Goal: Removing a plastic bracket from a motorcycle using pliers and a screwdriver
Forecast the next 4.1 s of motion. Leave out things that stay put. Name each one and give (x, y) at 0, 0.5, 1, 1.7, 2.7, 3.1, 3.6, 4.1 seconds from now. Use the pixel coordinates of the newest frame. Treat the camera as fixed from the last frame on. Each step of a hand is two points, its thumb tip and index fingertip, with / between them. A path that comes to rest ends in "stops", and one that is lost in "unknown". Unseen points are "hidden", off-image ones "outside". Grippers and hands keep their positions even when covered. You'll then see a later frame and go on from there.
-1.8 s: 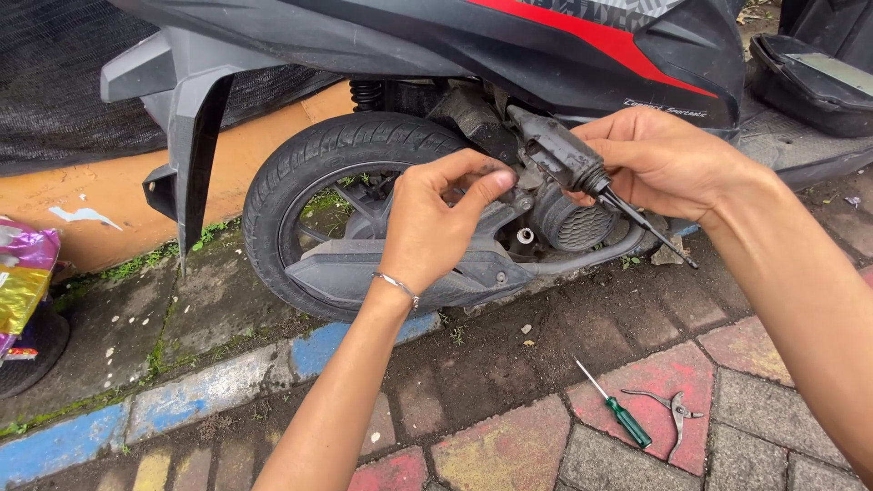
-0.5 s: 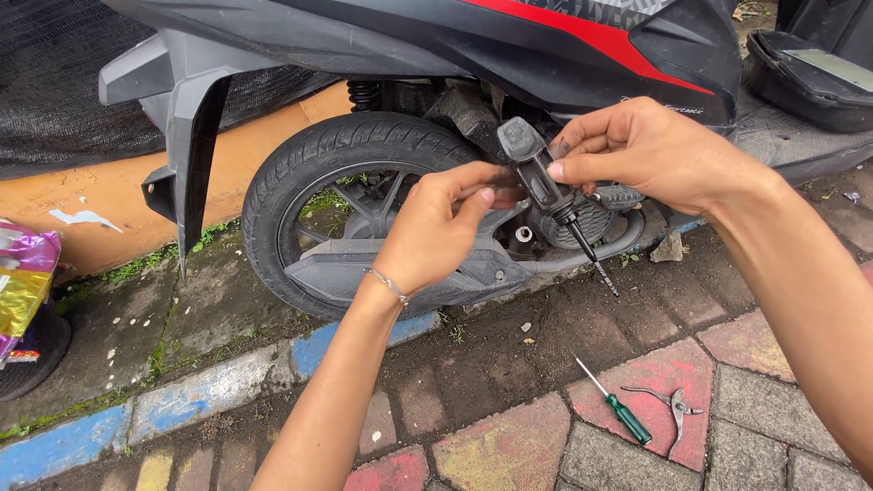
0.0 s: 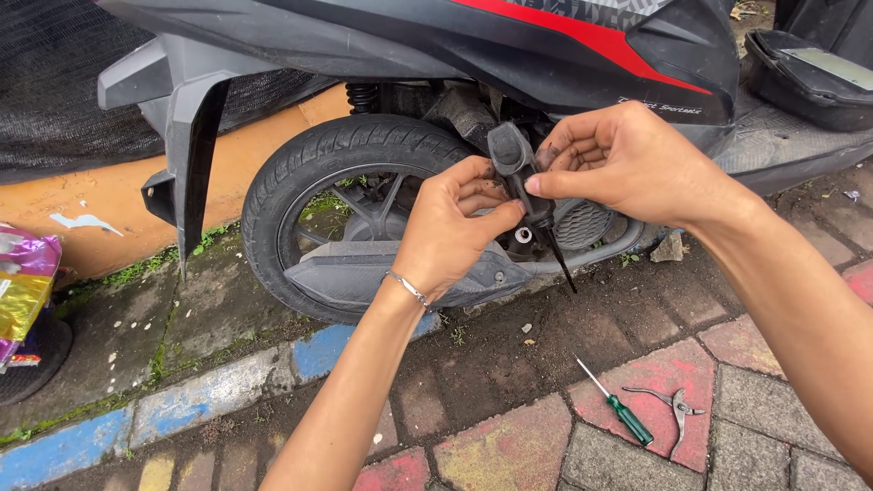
black plastic oil dipstick: (528, 194) (532, 210) (549, 202) (555, 178) (532, 201) (536, 218) (544, 217) (537, 209)
left hand: (525, 209)/(521, 183) (465, 250)/(481, 239) (537, 191)/(512, 218) (520, 210)/(513, 189) (520, 197)/(521, 178) (533, 207)/(530, 197) (538, 199)/(534, 191) (534, 191)/(524, 186)
right hand: (528, 191)/(540, 180) (526, 196)/(542, 197) (540, 175)/(554, 193) (543, 150)/(553, 176) (539, 196)/(549, 196) (540, 191)/(554, 193) (543, 114)/(592, 178) (524, 163)/(545, 140)

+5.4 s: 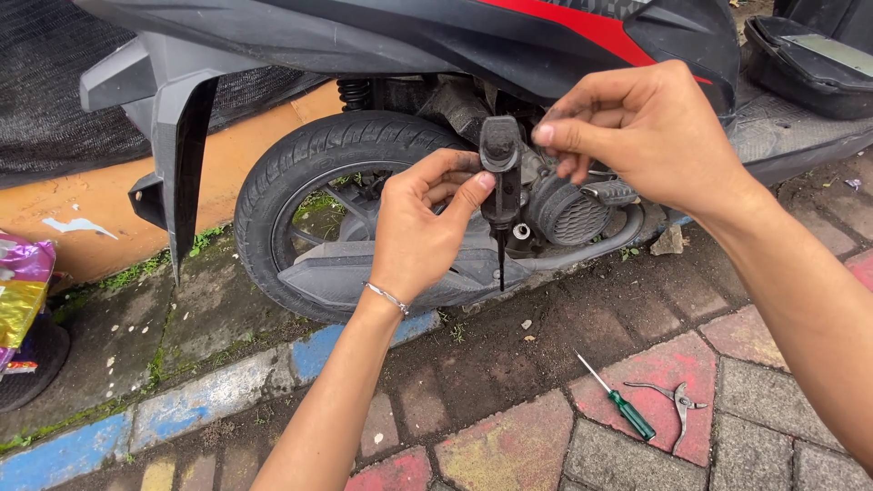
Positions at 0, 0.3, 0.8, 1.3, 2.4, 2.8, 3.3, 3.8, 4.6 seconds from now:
black plastic oil dipstick: (501, 195) (500, 198) (490, 194) (499, 199) (485, 184) (463, 190) (483, 210) (472, 208) (489, 215)
left hand: (490, 177)/(490, 171) (488, 181)/(488, 170) (478, 180)/(478, 169) (484, 174)/(488, 172) (481, 168)/(463, 175) (465, 162)/(449, 176) (489, 189)/(471, 197) (478, 180)/(462, 194) (494, 187)/(475, 201)
right hand: (538, 126)/(540, 136) (503, 161)/(509, 160) (491, 216)/(491, 164) (482, 177)/(513, 156) (540, 146)/(521, 148) (526, 194)/(472, 179) (527, 229)/(525, 218) (521, 213)/(503, 194) (536, 222)/(538, 206)

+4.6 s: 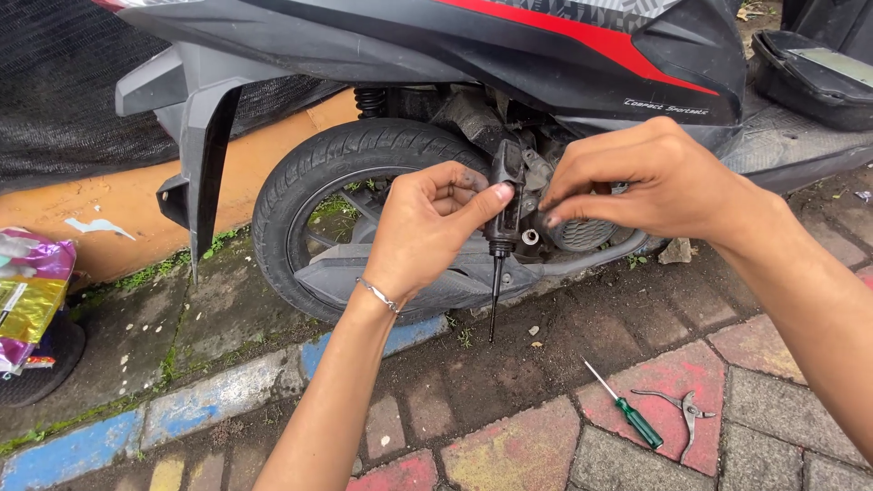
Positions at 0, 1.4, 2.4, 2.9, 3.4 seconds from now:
black plastic oil dipstick: (503, 218) (488, 198) (480, 197) (489, 201) (474, 296)
left hand: (509, 192)/(490, 205) (483, 175)/(476, 185) (469, 171)/(466, 172) (482, 178)/(479, 177) (471, 281)/(463, 286)
right hand: (549, 224)/(551, 210) (530, 204)/(535, 200) (530, 263)/(522, 271) (534, 283)/(521, 285) (572, 410)/(567, 390)

